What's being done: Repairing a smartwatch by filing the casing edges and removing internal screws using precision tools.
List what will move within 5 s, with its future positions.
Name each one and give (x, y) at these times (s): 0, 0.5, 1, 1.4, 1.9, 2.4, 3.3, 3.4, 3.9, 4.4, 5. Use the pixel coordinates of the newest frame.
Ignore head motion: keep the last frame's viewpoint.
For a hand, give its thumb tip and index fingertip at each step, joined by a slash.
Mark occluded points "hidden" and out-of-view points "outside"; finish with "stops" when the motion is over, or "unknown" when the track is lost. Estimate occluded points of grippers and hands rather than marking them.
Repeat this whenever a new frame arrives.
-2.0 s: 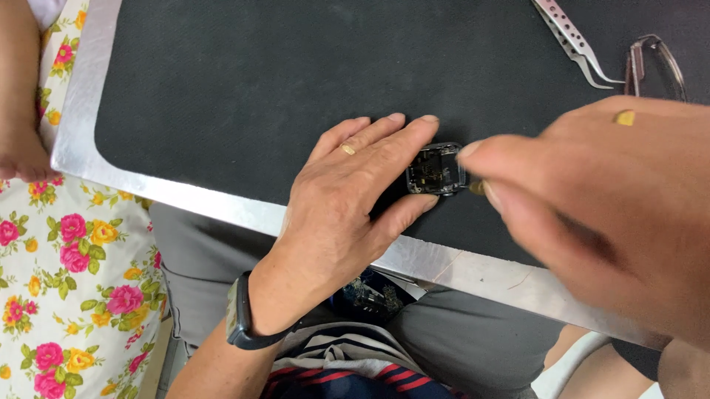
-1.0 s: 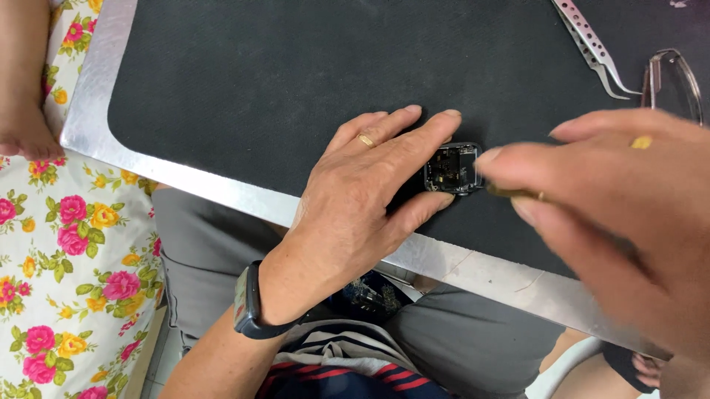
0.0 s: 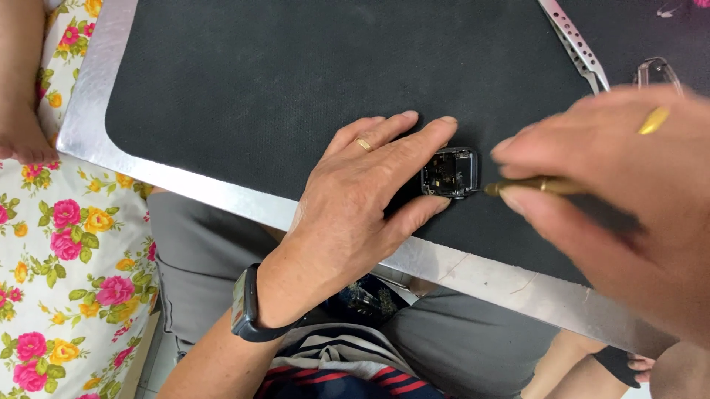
opened smartwatch casing: (449, 173) (450, 173) (450, 171) (453, 170) (456, 170) (458, 169) (467, 166) stops
gold precision screwdriver: (555, 186) (556, 181) (568, 177) (620, 137) (591, 151) (583, 153) (552, 161) (559, 159) (500, 156) (503, 153) (537, 166)
left hand: (441, 198)/(448, 127) (441, 196)/(446, 128) (443, 195)/(446, 130) (447, 194)/(442, 120) (452, 196)/(443, 119) (453, 194)/(441, 119) (456, 188)/(453, 169) stops
right hand: (515, 191)/(498, 155) (513, 191)/(504, 140) (543, 175)/(540, 127) (565, 130)/(597, 68) (535, 132)/(554, 88) (529, 140)/(550, 103) (526, 150)/(515, 126) (514, 147)/(524, 130) (519, 153)/(522, 151) (528, 146)/(513, 134) (537, 158)/(502, 131)

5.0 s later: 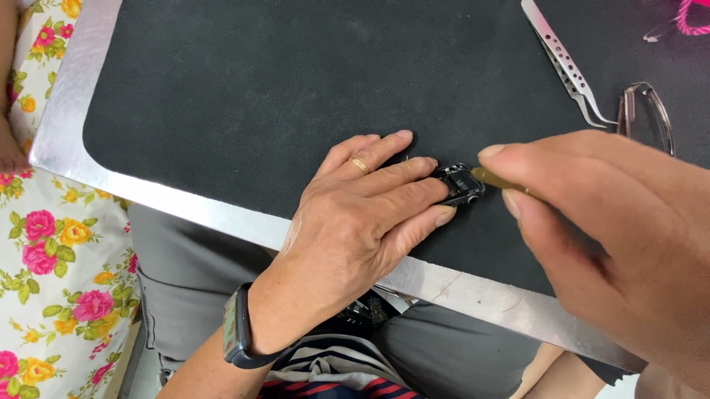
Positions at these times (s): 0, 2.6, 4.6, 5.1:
left hand: (445, 210)/(444, 188) (431, 202)/(438, 215) (431, 207)/(427, 221) (434, 212)/(426, 222)

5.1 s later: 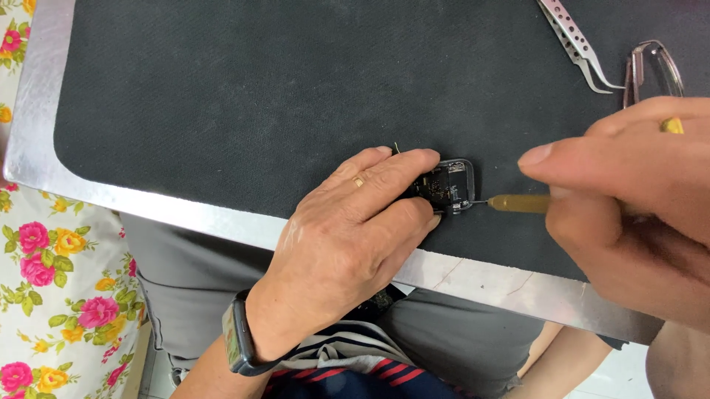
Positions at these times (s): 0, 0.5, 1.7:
gold precision screwdriver: hidden (542, 206) (513, 211)

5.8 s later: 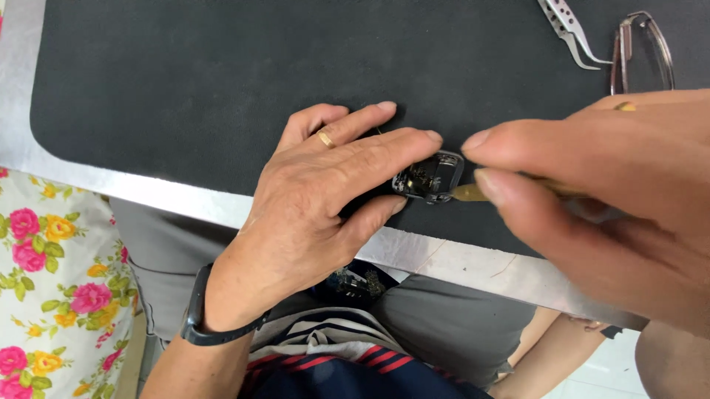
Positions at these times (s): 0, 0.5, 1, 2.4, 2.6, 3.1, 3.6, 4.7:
opened smartwatch casing: (429, 176) (426, 178) (419, 177) (407, 165) (408, 178) (398, 193) (395, 192) (402, 198)
gold precision screwdriver: hidden hidden (522, 156) (554, 187) (542, 202) (479, 247) (475, 255) (533, 249)
left hand: (401, 191)/(425, 143) (394, 197)/(420, 143) (386, 193)/(428, 146) (423, 188)/(384, 105) (416, 205)/(370, 121) (414, 247)/(347, 146) (399, 232)/(353, 141) (398, 235)/(390, 128)

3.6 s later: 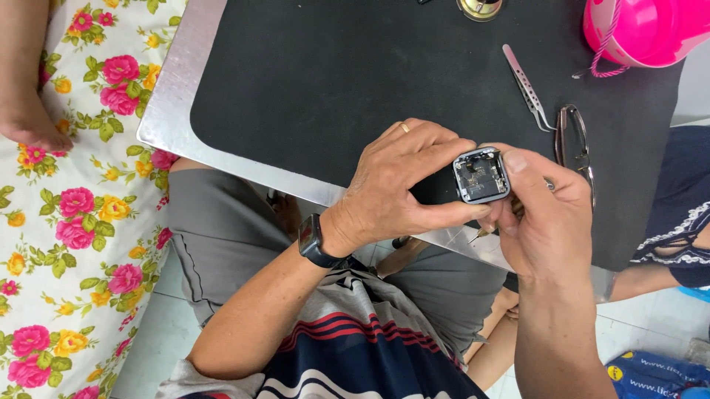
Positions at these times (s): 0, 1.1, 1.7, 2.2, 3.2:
gold precision screwdriver: (517, 208) (544, 204) (544, 203) (549, 202) (542, 201)
right hand: (513, 152)/(482, 148) (502, 167)/(494, 149) (501, 168)/(494, 149) (508, 163)/(499, 147) (509, 165)/(496, 154)

